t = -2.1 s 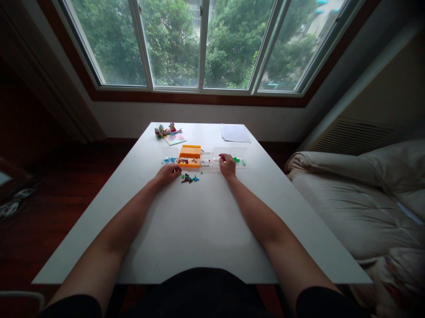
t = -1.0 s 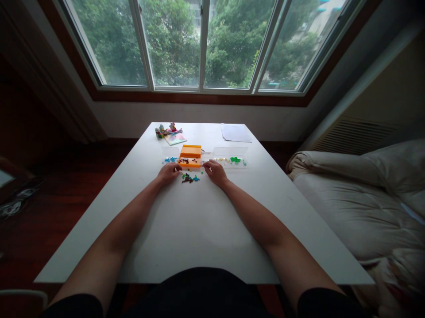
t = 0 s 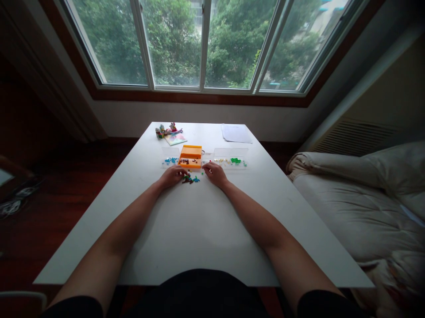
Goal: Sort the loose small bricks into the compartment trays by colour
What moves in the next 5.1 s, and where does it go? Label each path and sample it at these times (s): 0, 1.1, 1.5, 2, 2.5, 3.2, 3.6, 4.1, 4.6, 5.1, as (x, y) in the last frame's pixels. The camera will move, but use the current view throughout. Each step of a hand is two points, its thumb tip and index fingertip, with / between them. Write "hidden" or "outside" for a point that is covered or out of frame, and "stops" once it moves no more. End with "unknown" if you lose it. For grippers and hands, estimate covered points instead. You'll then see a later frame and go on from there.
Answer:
left hand: (183, 176)/(188, 176) (183, 172)/(188, 171) (182, 171)/(183, 171) (182, 167)/(183, 167) (181, 161)/(181, 159) (186, 170)/(187, 169) (186, 171)/(187, 171) (186, 172)/(187, 172) (186, 173)/(187, 172) (185, 172)/(189, 166)
right hand: (205, 169)/(202, 170) (206, 169)/(203, 170) (206, 170)/(203, 170) (206, 170)/(203, 171) (198, 176)/(193, 174) (192, 178)/(186, 174) (193, 178)/(187, 175) (194, 178)/(189, 177) (195, 177)/(190, 177) (220, 160)/(216, 156)

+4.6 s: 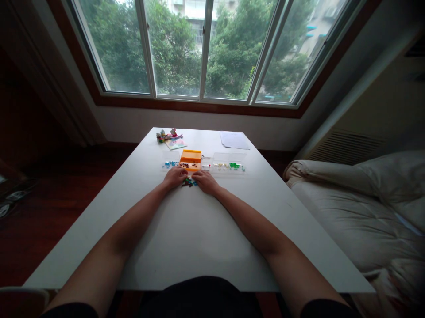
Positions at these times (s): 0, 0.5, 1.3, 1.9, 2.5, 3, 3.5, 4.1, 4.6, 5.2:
small pale green brick: hidden hidden (201, 176) (210, 169) (239, 162) hidden hidden hidden hidden hidden
left hand: (187, 175)/(188, 175) (185, 174)/(189, 168) (186, 176)/(189, 176) (186, 177)/(189, 178) (187, 176)/(189, 177) (187, 176)/(191, 178) (187, 177)/(191, 176) (191, 177)/(194, 178) (197, 174)/(196, 177) (185, 166)/(185, 167)
right hand: (195, 180)/(190, 179) (220, 163)/(216, 159) (202, 178)/(199, 176) (212, 168)/(210, 168) (242, 162)/(239, 160) (221, 165)/(217, 163) (201, 184)/(199, 182) (202, 181)/(200, 181) (199, 175)/(199, 176) (200, 175)/(197, 174)

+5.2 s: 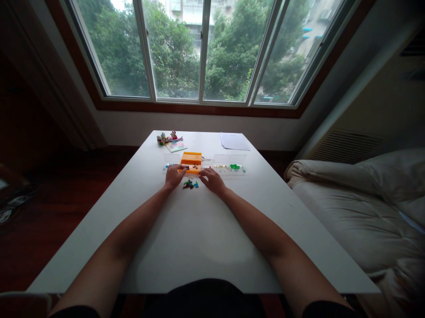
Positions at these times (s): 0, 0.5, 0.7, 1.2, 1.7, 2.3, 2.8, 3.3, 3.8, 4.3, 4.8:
left hand: (185, 169)/(186, 170) (172, 165)/(171, 167) (173, 166)/(171, 169) (175, 167)/(174, 170) (177, 169)/(177, 170) (179, 169)/(179, 171) (182, 172)/(182, 174) (188, 180)/(190, 179) (189, 181)/(191, 180) (185, 174)/(186, 172) (184, 173)/(187, 172)
right hand: (201, 177)/(198, 177) (196, 183)/(191, 179) (195, 183)/(190, 181) (198, 182)/(194, 181) (199, 181)/(197, 181) (211, 173)/(206, 172) (228, 165)/(225, 160) (222, 167)/(219, 163) (217, 170)/(212, 168) (215, 171)/(211, 170) (204, 180)/(200, 180)

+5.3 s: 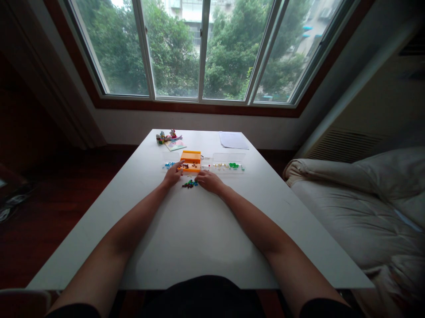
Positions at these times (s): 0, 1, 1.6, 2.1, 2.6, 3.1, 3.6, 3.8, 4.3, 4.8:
small green brick: hidden (198, 181) (229, 165) (231, 164) hidden hidden hidden hidden hidden hidden
left hand: (182, 171)/(185, 161) (186, 174)/(190, 172) (188, 176)/(190, 176) (189, 177)/(191, 177) (188, 177)/(192, 177) (186, 175)/(188, 176) (186, 175)/(188, 176) (186, 175)/(189, 176) (189, 179)/(193, 180) (191, 180)/(193, 181)
right hand: (199, 182)/(195, 181) (199, 183)/(197, 183) (227, 162)/(226, 161) (235, 162)/(233, 161) (211, 169)/(209, 169) (194, 182)/(189, 177) (196, 179)/(192, 175) (203, 171)/(199, 168) (217, 165)/(215, 162) (212, 167)/(209, 166)

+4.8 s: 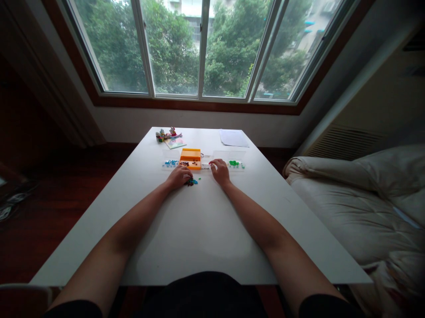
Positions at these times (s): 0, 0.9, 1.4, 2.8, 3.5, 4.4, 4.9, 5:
small lime green brick: (200, 178) (200, 178) (201, 176) (226, 160) hidden hidden hidden hidden
left hand: (191, 178)/(193, 178) (179, 166)/(179, 165) (170, 163)/(171, 161) (186, 174)/(189, 175) (188, 175)/(190, 177) (189, 176)/(191, 176) (193, 179)/(194, 179) (193, 179)/(195, 179)
right hand: (213, 165)/(210, 164) (209, 167)/(206, 167) (203, 176)/(201, 177) (226, 160)/(225, 159) (220, 163)/(217, 162) (199, 178)/(196, 175) (211, 167)/(210, 167) (216, 164)/(215, 163)

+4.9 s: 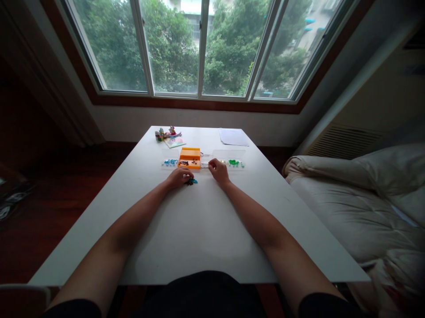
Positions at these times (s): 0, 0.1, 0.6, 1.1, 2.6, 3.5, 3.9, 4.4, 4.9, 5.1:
pile of small mixed-colour bricks: (192, 182) (192, 182) (192, 182) (192, 182) (192, 182) (192, 182) (192, 182) (200, 178) stops
left hand: (193, 178)/(194, 178) (192, 178)/(194, 178) (189, 175)/(191, 175) (191, 175)/(192, 176) (184, 168)/(186, 167) (189, 175)/(189, 172) (197, 187)/(196, 179) (205, 182)/(202, 178) (203, 174)/(200, 175) (197, 179)/(194, 177)
right hand: (211, 166)/(209, 166) (216, 163)/(215, 162) (221, 160)/(220, 159) (216, 163)/(213, 162) (213, 166)/(209, 165) (208, 169)/(205, 169) (209, 169)/(206, 169) (209, 169)/(206, 168) (212, 169)/(208, 168) (210, 173)/(208, 174)

